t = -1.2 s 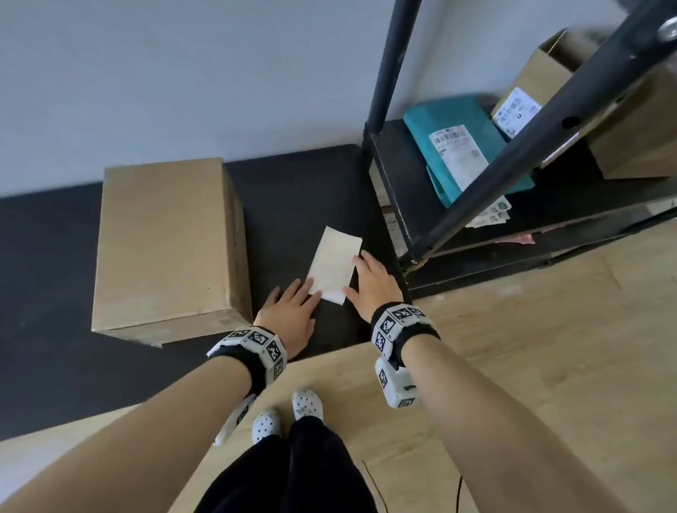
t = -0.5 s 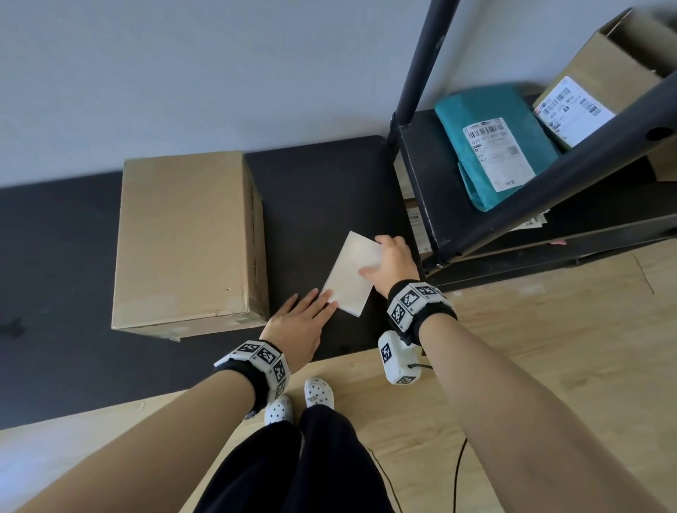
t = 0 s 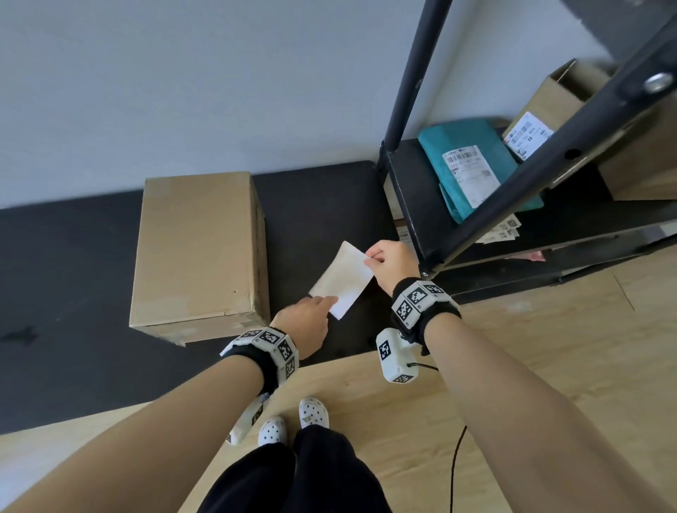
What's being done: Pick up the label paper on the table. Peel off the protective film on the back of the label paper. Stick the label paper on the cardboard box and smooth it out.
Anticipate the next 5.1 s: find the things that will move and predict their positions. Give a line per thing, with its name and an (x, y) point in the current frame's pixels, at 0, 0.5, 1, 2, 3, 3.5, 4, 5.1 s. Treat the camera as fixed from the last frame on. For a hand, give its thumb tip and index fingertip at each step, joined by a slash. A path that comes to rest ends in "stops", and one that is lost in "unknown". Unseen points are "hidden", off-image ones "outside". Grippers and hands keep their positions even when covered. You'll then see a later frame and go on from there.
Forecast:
white shipping label: (343, 279) (307, 206) (200, 201) (157, 204) (269, 190) (305, 171) (202, 193) (118, 187)
white label backing film: hidden hidden hidden hidden (126, 223) (63, 218) (38, 285) outside
left hand: (325, 314)/(336, 291) (290, 204)/(299, 197) (179, 139)/(188, 177) (140, 151)/(135, 170) (125, 199)/(128, 208) (68, 209)/(75, 214) (51, 309)/(75, 307) (82, 172)/(88, 185)
right hand: (367, 259)/(365, 256) (324, 188)/(322, 187) (223, 173)/(214, 165) (158, 162)/(157, 171) (309, 156)/(311, 163) (325, 140)/(327, 147) (221, 157)/(229, 160) (99, 156)/(115, 162)

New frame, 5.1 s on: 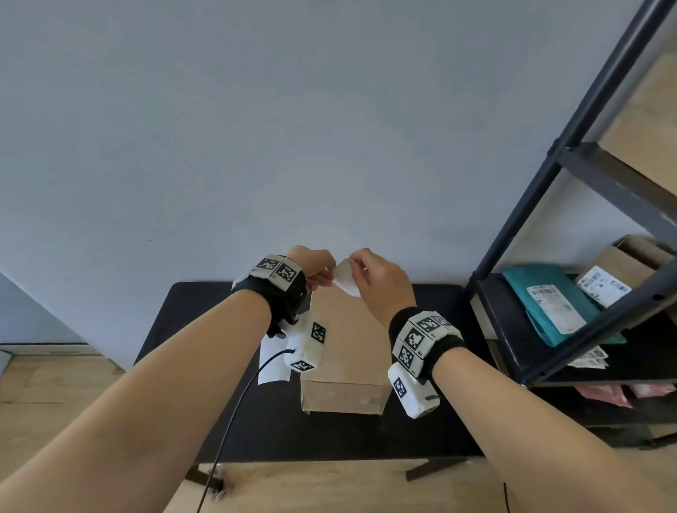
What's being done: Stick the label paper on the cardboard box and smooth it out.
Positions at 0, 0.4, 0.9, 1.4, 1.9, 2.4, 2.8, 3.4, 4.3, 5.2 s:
white shipping label: (345, 277) (340, 267) (347, 288) (349, 315) (349, 321) stops
left hand: (328, 266)/(330, 274) (326, 267)/(327, 274) (329, 307)/(331, 301) (331, 327)/(325, 321) (330, 339)/(322, 331) (328, 338)/(324, 333) (325, 336)/(332, 330) (339, 349)/(314, 312) (333, 357)/(312, 309) (331, 364)/(312, 309)
right hand: (354, 259)/(353, 263) (367, 266)/(372, 272) (361, 314)/(367, 307) (355, 337)/(370, 326) (358, 343)/(371, 330) (361, 343)/(373, 333) (333, 373)/(333, 340) (354, 367)/(354, 340) (333, 311)/(334, 294) (349, 375)/(338, 346)

